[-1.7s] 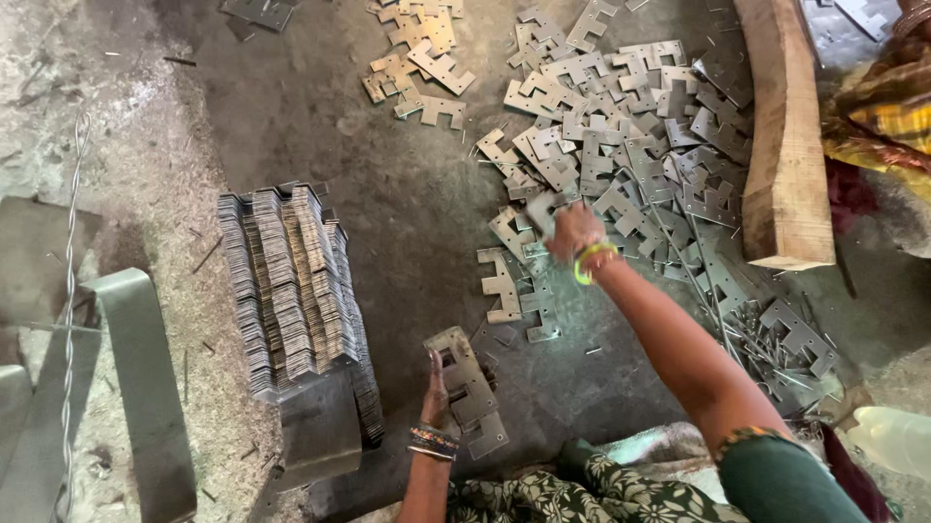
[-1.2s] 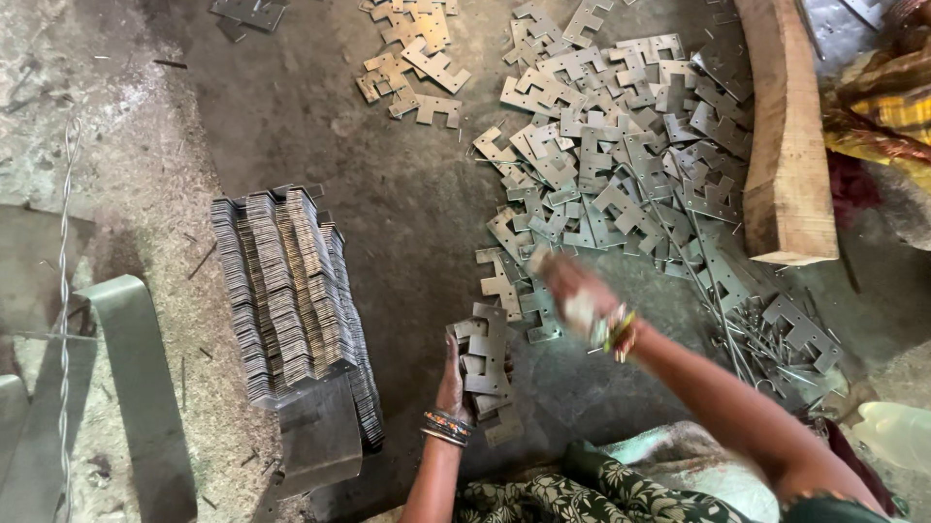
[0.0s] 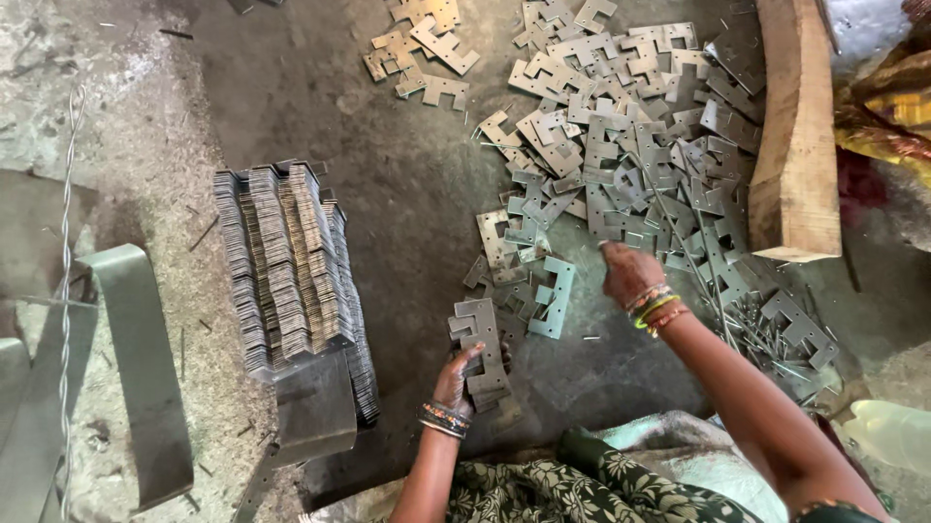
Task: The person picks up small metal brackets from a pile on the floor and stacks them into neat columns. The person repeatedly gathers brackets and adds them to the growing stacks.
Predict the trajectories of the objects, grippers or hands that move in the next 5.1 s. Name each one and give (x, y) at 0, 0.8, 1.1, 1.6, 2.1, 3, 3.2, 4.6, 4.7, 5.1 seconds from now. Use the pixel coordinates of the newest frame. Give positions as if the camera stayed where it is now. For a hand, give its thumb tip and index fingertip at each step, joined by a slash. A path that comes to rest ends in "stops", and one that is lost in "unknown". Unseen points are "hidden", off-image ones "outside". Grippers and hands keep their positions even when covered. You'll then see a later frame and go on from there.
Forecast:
first bunch of notched metal brackets: (480, 353) (494, 352) (502, 352) (475, 363) (476, 356) (475, 353) (474, 355) (465, 353) (469, 349) (464, 357)
notched metal bracket: hidden hidden hidden hidden (579, 298) (552, 309) (552, 304) hidden hidden hidden
left hand: (475, 348)/(489, 343) (483, 341)/(499, 337) (487, 334)/(499, 335) (466, 364)/(477, 360) (463, 361)/(483, 342) (462, 340)/(483, 335) (461, 339)/(483, 331) (445, 345)/(463, 338) (435, 349)/(459, 338) (429, 354)/(460, 338)
right hand: (614, 283)/(599, 254) (608, 301)/(594, 288) (542, 314)/(530, 278) (545, 216)/(512, 187) (578, 275)/(592, 249) (535, 296)/(568, 262) (547, 299)/(552, 269) (516, 300)/(519, 266) (513, 293)/(516, 251) (527, 223)/(548, 194)

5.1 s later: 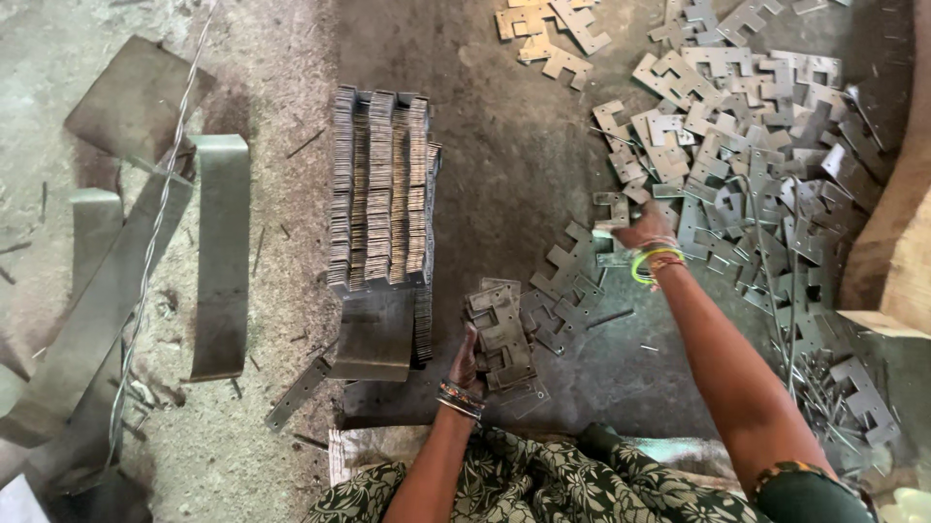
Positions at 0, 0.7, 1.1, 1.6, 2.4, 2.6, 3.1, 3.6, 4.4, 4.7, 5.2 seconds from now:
first bunch of notched metal brackets: (500, 336) (500, 335) (493, 334) (498, 337) (519, 335) (515, 334) (517, 342) (514, 344) (515, 334) (508, 352) (502, 347)
notched metal bracket: (611, 218) (600, 244) hidden hidden hidden hidden hidden hidden hidden hidden hidden
notched metal bracket: (563, 259) (563, 259) (556, 255) (565, 283) hidden hidden hidden hidden hidden hidden hidden
notched metal bracket: hidden hidden hidden (550, 319) (576, 317) (561, 338) (556, 338) hidden hidden hidden hidden
notched metal bracket: hidden hidden hidden hidden hidden hidden hidden (556, 289) (573, 285) (570, 283) (542, 303)
left hand: (470, 323)/(500, 317) (477, 324)/(501, 315) (455, 316)/(485, 309) (468, 319)/(494, 316) (497, 324)/(515, 322) (483, 313)/(488, 329) (479, 309)/(524, 307) (484, 306)/(511, 301) (497, 317)/(520, 312) (452, 322)/(480, 304) (469, 320)/(502, 319)
right hand: (603, 223)/(632, 200) (597, 218)/(613, 202) (572, 270)/(548, 241) (566, 290)/(576, 269) (590, 305)/(590, 291) (574, 324)/(572, 309) (571, 329)/(568, 311) (596, 297)/(578, 274) (538, 361)/(551, 339) (578, 311)/(565, 277) (567, 306)/(549, 288)

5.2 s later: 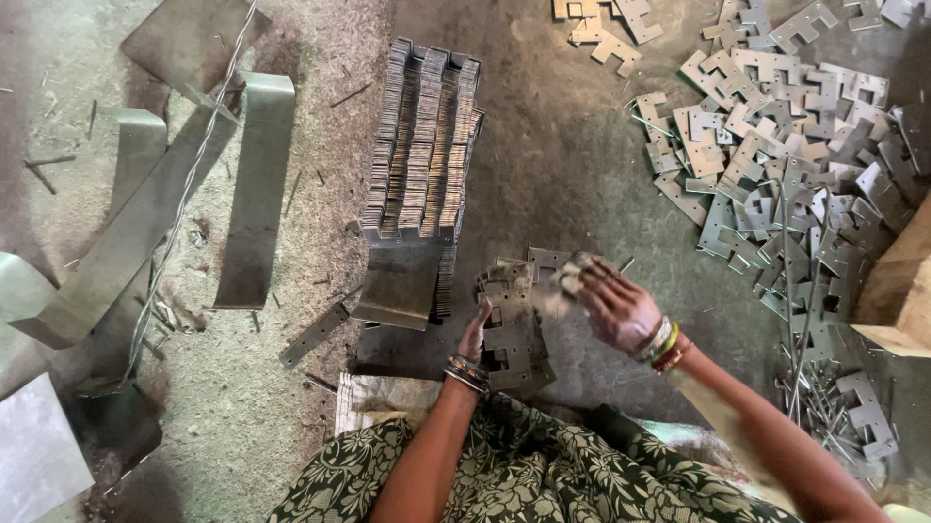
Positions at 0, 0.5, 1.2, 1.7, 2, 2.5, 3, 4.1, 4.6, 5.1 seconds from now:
first bunch of notched metal brackets: (511, 327) (506, 336) (521, 316) (570, 329) (557, 321) (580, 322) (585, 307) (589, 324) (422, 280) (398, 259)
left hand: (483, 296)/(513, 301) (500, 309)/(510, 306) (532, 321)/(536, 292) (554, 342)/(533, 311) (526, 275)/(539, 275) (532, 252)/(561, 245) (550, 247)/(580, 244) (552, 333)/(571, 284) (398, 302)/(387, 230) (378, 284)/(348, 234)
right hand: (583, 291)/(568, 270) (571, 277)/(572, 254) (643, 320)/(682, 291) (568, 345)/(583, 304) (578, 345)/(600, 297) (594, 339)/(631, 290) (593, 337)/(634, 277) (613, 350)/(621, 313) (446, 299)/(460, 256) (417, 293)/(449, 235)

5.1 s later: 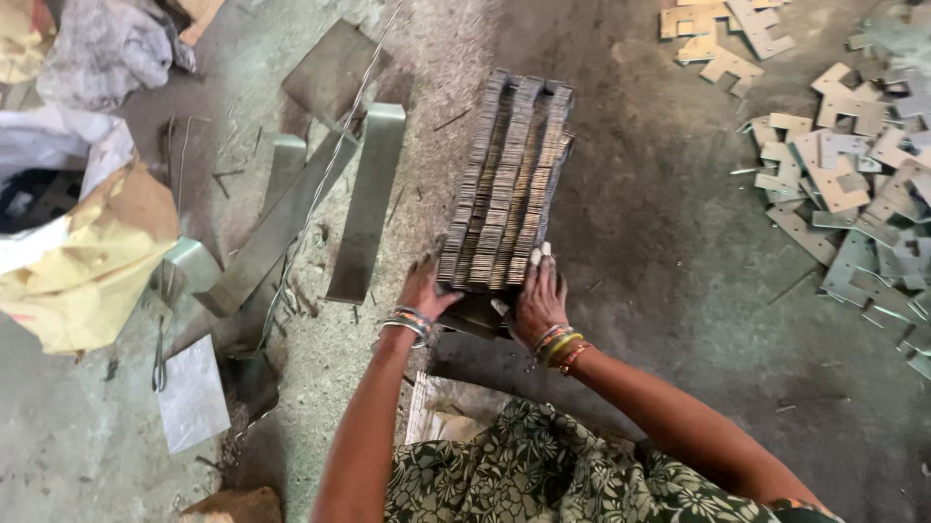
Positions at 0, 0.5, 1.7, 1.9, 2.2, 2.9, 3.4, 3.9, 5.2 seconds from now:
bent wire hook tool: outside outside outside outside outside outside (836, 407) outside (831, 439)
left hand: (462, 293)/(440, 245) (464, 258)/(450, 197) (560, 409)/(592, 333) (560, 409)/(591, 333) (562, 405)/(593, 337) (566, 390)/(607, 327) (570, 387)/(608, 325) (576, 388)/(609, 326) (586, 393)/(615, 331)
right hand: (498, 305)/(534, 252) (783, 339)/(834, 323) outside outside outside (907, 398)/outside (710, 434)/(757, 421) outside (742, 507)/(769, 494)

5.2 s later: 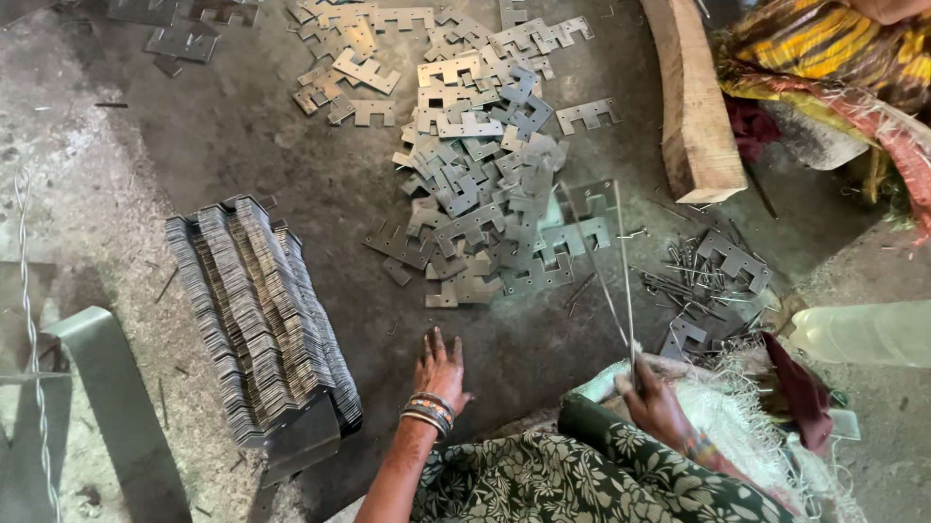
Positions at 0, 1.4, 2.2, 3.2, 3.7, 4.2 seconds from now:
bent wire hook tool: (614, 298) (609, 97) (608, 204) (623, 196) stops
second bunch of notched metal brackets: hidden hidden hidden hidden (464, 288) (508, 376)
notched metal bracket: hidden (494, 308) (494, 308) (500, 324) (527, 311) (542, 326)
left hand: (472, 400)/(455, 335) (472, 408)/(458, 342) (473, 407)/(459, 338) (436, 255)/(441, 237) (480, 291)/(465, 287) (507, 369)/(504, 353)
right hand: (621, 382)/(628, 357) (602, 149)/(619, 121) (641, 308)/(652, 275) (519, 342)/(498, 328) (554, 302)/(548, 281) (555, 323)/(547, 304)

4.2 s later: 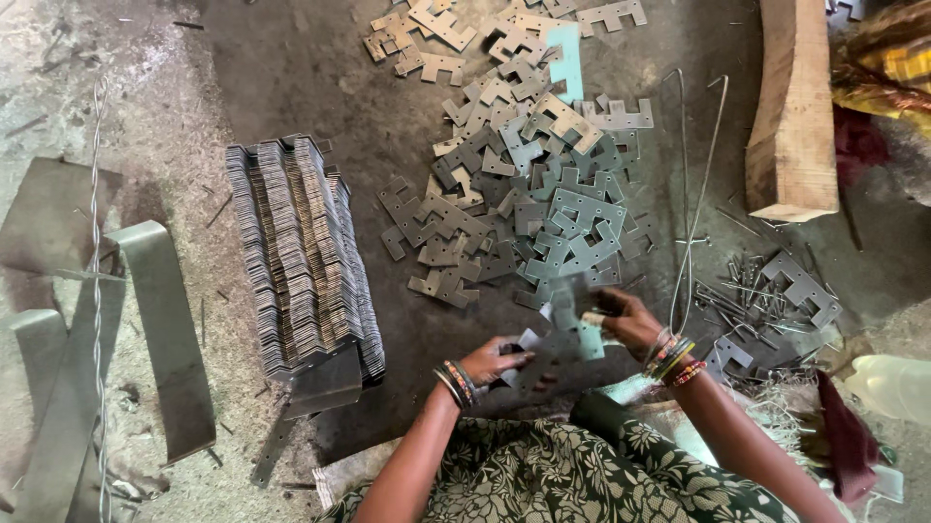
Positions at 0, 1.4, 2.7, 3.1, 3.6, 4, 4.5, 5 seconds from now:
second bunch of notched metal brackets: (529, 363) (497, 326) (507, 344) (498, 333) (488, 328) (482, 335) (483, 345) (494, 348)
left hand: (529, 356)/(529, 339) (493, 314)/(505, 316) (493, 315)/(503, 311) (479, 313)/(508, 316) (454, 303)/(474, 305) (444, 311)/(495, 316) (450, 318)/(492, 323) (497, 338)/(500, 327)
right hand: (588, 319)/(583, 299) (570, 295)/(547, 279) (569, 266)/(557, 239) (570, 246)/(562, 209) (539, 275)/(533, 250) (524, 244)/(533, 224) (572, 256)/(543, 215) (590, 306)/(587, 295)

